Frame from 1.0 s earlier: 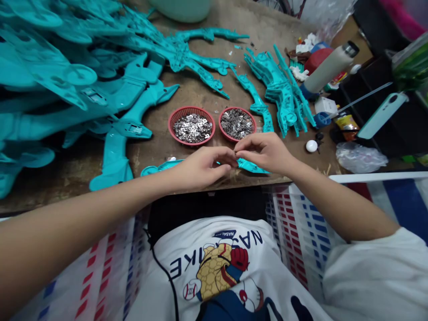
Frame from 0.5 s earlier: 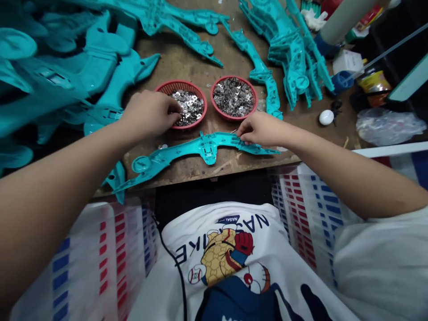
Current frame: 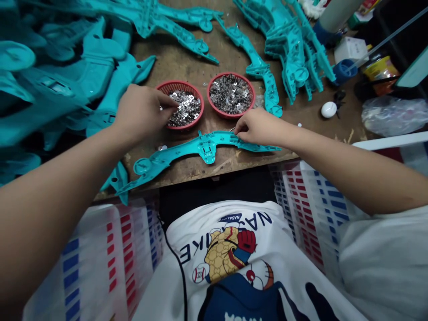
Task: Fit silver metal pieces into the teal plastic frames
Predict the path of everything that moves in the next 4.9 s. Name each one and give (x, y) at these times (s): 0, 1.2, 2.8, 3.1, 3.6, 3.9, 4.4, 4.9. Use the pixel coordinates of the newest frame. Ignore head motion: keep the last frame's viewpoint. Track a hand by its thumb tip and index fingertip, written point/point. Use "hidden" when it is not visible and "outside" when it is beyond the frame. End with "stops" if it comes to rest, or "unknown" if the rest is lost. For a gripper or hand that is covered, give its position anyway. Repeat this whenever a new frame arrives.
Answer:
teal plastic frame: (207, 146) (217, 141) (218, 145) (217, 144) (217, 143) (217, 144) (220, 145) (220, 144)
thin metal tool: (232, 129) hidden (234, 131) hidden hidden hidden (240, 118) (235, 121)
right hand: (242, 134)/(234, 136) (230, 127)/(223, 132) (242, 123)/(242, 127) (232, 133)/(230, 130) (237, 137)/(233, 140) unknown

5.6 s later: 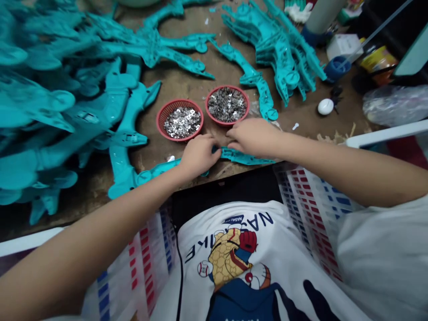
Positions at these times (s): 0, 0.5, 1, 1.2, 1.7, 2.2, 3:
teal plastic frame: (221, 152) (204, 149) (249, 62) (245, 64) (241, 66) stops
teal plastic frame: (152, 49) (152, 49) (152, 49) (152, 49) (152, 49) (176, 43) (211, 148)
left hand: (220, 150)/(219, 150) (180, 120)/(180, 120) (200, 134)/(207, 138) (207, 146)/(206, 156) (195, 130)/(194, 138) (181, 116)/(181, 124) (213, 156)/(220, 138)
right hand: (232, 146)/(235, 140) (248, 149)/(239, 137) (261, 88)/(273, 67) (260, 92)/(264, 79) (188, 78)/(190, 56) (215, 33)/(216, 21) (264, 149)/(256, 134)

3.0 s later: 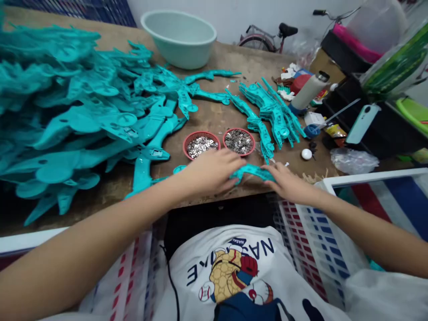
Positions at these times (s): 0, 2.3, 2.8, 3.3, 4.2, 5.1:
teal plastic frame: (224, 171) (225, 185) (226, 181) (218, 170) (215, 174) (217, 174)
left hand: (231, 178)/(237, 165) (201, 147)/(205, 143) (232, 195)/(232, 202) unknown
right hand: (266, 179)/(259, 166) (241, 141)/(238, 140) (241, 157)/(241, 155) (243, 162)/(238, 164) (240, 165)/(235, 168) (232, 162)/(228, 166)

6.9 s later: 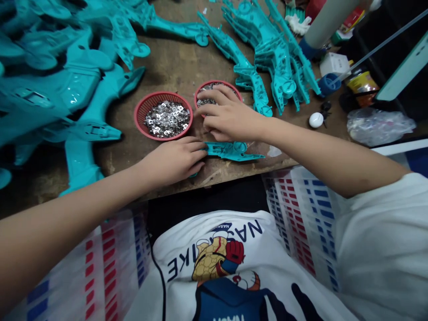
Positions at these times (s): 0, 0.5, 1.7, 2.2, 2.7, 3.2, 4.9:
teal plastic frame: (203, 150) (195, 154) (203, 151) (207, 151) (205, 150) (207, 152) (250, 54)
left hand: (204, 162)/(206, 158) (200, 152)/(204, 142) (201, 161)/(212, 148) (201, 161)/(212, 147) (201, 162)/(213, 148) (202, 162)/(213, 149) (197, 158)/(193, 159)
right hand: (209, 130)/(205, 133) (220, 141)/(216, 144) (233, 147)/(229, 147) (219, 131)/(211, 129) (220, 135)/(213, 133) (220, 129)/(217, 126) (256, 76)/(262, 69)

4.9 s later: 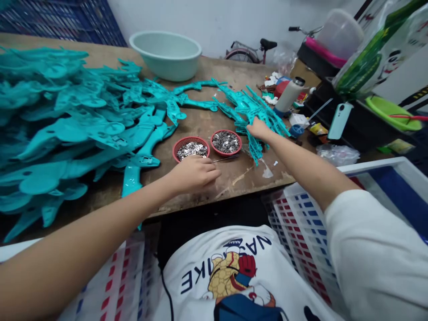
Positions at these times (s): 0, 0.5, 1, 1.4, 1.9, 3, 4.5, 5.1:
teal plastic frame: (245, 116) (243, 122) (244, 122) (241, 126) (244, 122) stops
teal plastic frame: (182, 100) (182, 100) (182, 100) (182, 100) (182, 100) (182, 100) (205, 17) (223, 179)
left hand: (215, 175)/(212, 177) (213, 163)/(207, 167) (212, 169)/(208, 173) (212, 173)/(209, 177) (213, 173)/(208, 176) (213, 167)/(210, 169) (212, 35)/(207, 33) (182, 207)/(210, 217)
right hand: (249, 127)/(253, 123) (246, 135)/(251, 127) (250, 137)/(254, 127) (239, 145)/(252, 131) (245, 139)/(254, 127) (243, 143)/(246, 144) (249, 124)/(262, 94) (244, 174)/(241, 165)

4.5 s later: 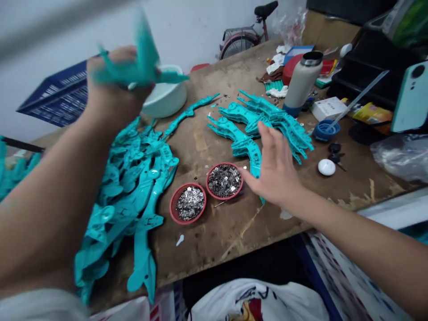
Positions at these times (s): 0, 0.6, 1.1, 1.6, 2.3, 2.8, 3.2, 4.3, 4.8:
teal plastic frame: (137, 70) (212, 263) (220, 234) (223, 233) (226, 231) (215, 235) stops
left hand: (155, 85)/(155, 79) outside (200, 250)/(213, 239) (199, 217)/(199, 217) (222, 251)/(231, 239) (209, 247)/(215, 243) (197, 215)/(202, 209) (194, 216)/(194, 213) (189, 213)/(189, 210)
right hand: (240, 165)/(245, 124) (246, 236)/(243, 220) (227, 212)/(230, 202) (228, 181)/(227, 180) (234, 181)/(231, 183) (226, 211)/(223, 205) (237, 210)/(231, 214) (237, 219)/(240, 225) (236, 218)/(234, 221)

